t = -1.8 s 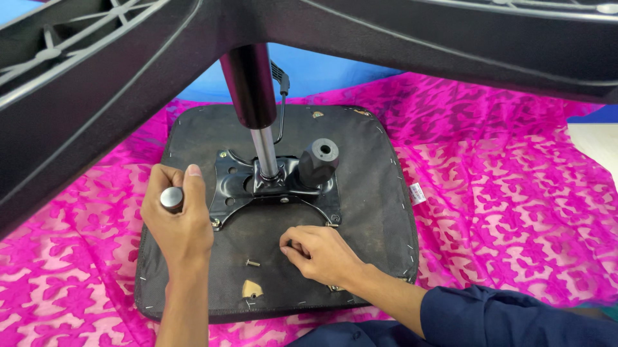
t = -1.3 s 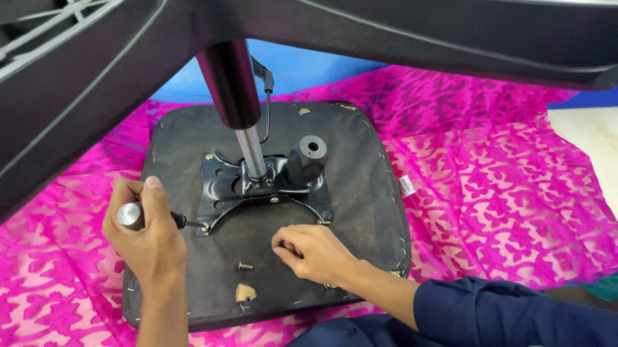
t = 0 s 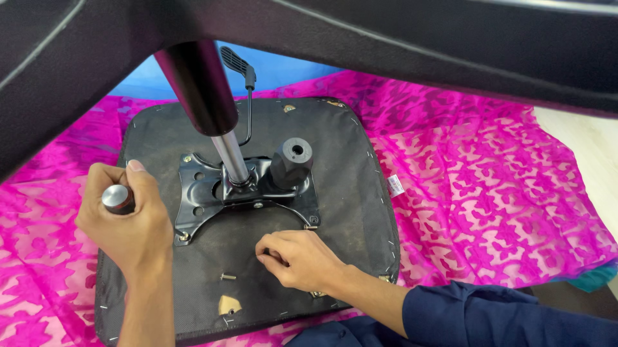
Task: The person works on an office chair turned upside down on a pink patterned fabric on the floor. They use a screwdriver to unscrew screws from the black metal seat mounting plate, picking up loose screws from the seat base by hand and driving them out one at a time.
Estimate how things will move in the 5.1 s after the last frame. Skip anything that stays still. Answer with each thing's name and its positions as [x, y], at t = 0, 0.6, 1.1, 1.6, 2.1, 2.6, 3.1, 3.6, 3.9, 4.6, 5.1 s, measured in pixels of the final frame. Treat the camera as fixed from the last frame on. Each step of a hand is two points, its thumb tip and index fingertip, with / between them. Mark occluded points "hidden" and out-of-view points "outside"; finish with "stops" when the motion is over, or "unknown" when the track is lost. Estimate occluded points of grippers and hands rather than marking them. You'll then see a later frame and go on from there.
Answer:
red and black screwdriver: [120, 200] [121, 196] [122, 203] [128, 205] [128, 188] [147, 181] [130, 201] [125, 199] [132, 199] [178, 187] [140, 191]
left hand: [131, 163]/[137, 199] [135, 162]/[136, 193] [137, 166]/[144, 195] [144, 168]/[140, 194] [142, 153]/[129, 177] [166, 150]/[143, 173] [145, 164]/[138, 200] [142, 166]/[140, 200] [148, 167]/[145, 200] [210, 159]/[197, 187] [149, 165]/[165, 185]

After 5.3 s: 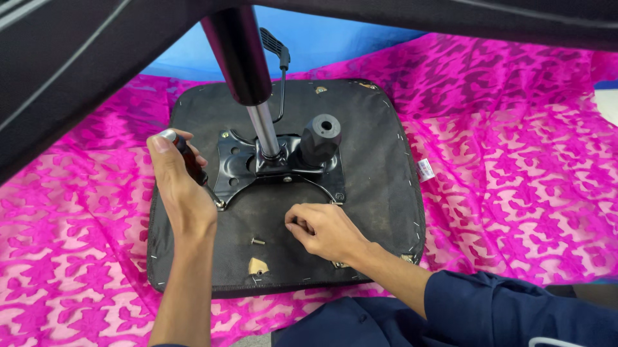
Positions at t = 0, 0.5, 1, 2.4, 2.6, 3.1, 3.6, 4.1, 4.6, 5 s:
red and black screwdriver: [189, 163] [188, 157] [198, 146] [196, 139] [189, 141] [194, 139] [205, 159] [202, 139] [196, 161] [180, 145]
small metal screw: [220, 203] [222, 200] hidden [229, 194] [228, 194] [230, 196] [229, 195] [226, 196] stops
left hand: [154, 140]/[191, 141] [192, 129]/[176, 154] [227, 115]/[213, 136] [228, 116]/[187, 130] [217, 119]/[192, 133] [211, 113]/[207, 130] [194, 124]/[193, 121] [224, 124]/[215, 121] [181, 119]/[187, 132] [190, 118]/[200, 137]

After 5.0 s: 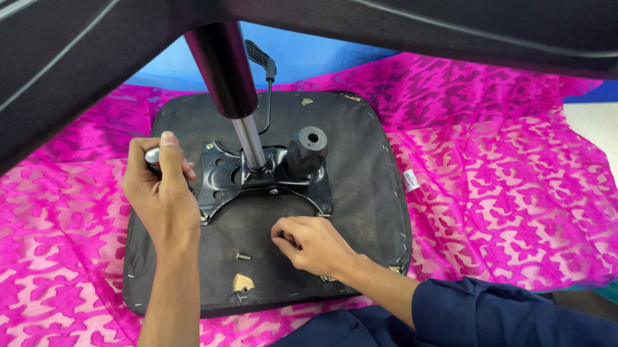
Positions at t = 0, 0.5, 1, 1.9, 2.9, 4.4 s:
red and black screwdriver: [156, 163] [178, 191] [176, 193] [174, 195] [171, 173] [171, 177]
left hand: [167, 135]/[179, 154] [156, 144]/[180, 179] [141, 165]/[161, 164] [163, 151]/[159, 175] [120, 129]/[167, 151] [136, 126]/[161, 145]

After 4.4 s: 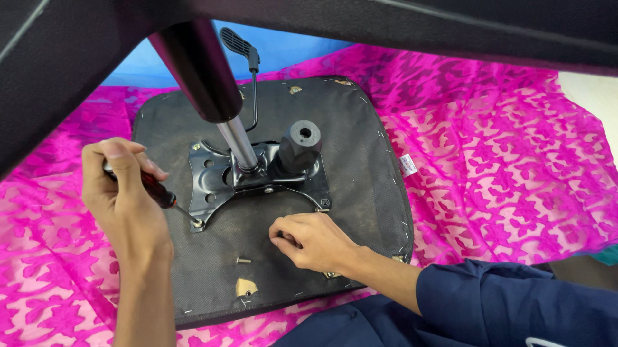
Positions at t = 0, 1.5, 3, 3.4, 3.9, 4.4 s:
red and black screwdriver: [155, 188] [124, 175] [138, 199] [150, 188] [154, 179] [181, 178]
left hand: [111, 138]/[141, 155] [141, 133]/[150, 159] [158, 162]/[144, 172] [178, 148]/[184, 143] [156, 146]/[183, 161] [155, 150]/[181, 149]

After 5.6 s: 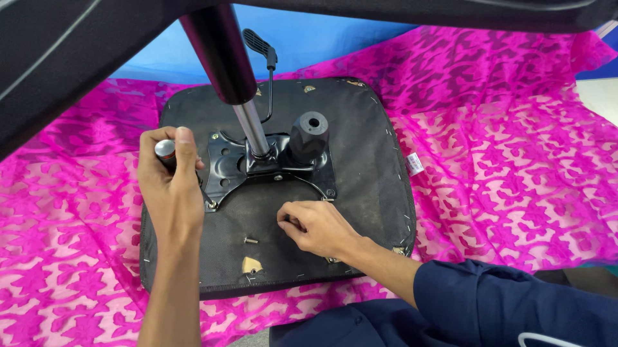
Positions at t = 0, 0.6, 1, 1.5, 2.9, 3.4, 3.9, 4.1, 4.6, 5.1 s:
red and black screwdriver: [170, 159] [187, 154] [166, 159] [195, 170] [180, 164] [156, 157] [160, 154] [178, 164] [172, 156] [161, 161]
left hand: [184, 126]/[187, 138] [205, 138]/[180, 152] [186, 125]/[189, 127] [173, 144]/[193, 132] [156, 132]/[164, 134] [168, 127]/[155, 137] [172, 120]/[176, 135] [149, 133]/[173, 131] [192, 131]/[163, 145] [194, 133]/[190, 146]

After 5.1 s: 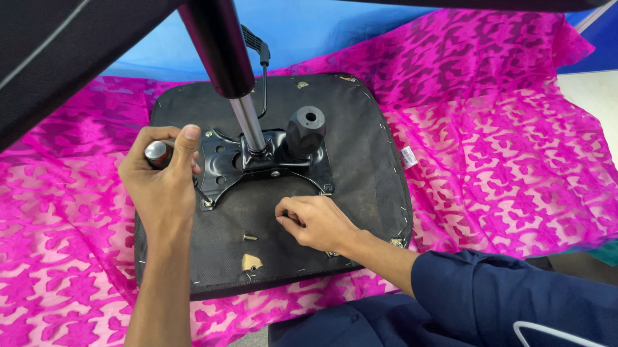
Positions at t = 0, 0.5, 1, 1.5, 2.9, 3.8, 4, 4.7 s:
red and black screwdriver: [161, 156] [178, 163] [157, 142] [157, 138] [156, 144] [177, 159] [171, 159] [166, 155]
left hand: [194, 127]/[189, 140] [154, 125]/[164, 128] [168, 113]/[142, 134] [183, 108]/[183, 117] [175, 114]/[165, 134] [161, 120]/[168, 124] [186, 120]/[155, 139] [132, 118]/[155, 117]

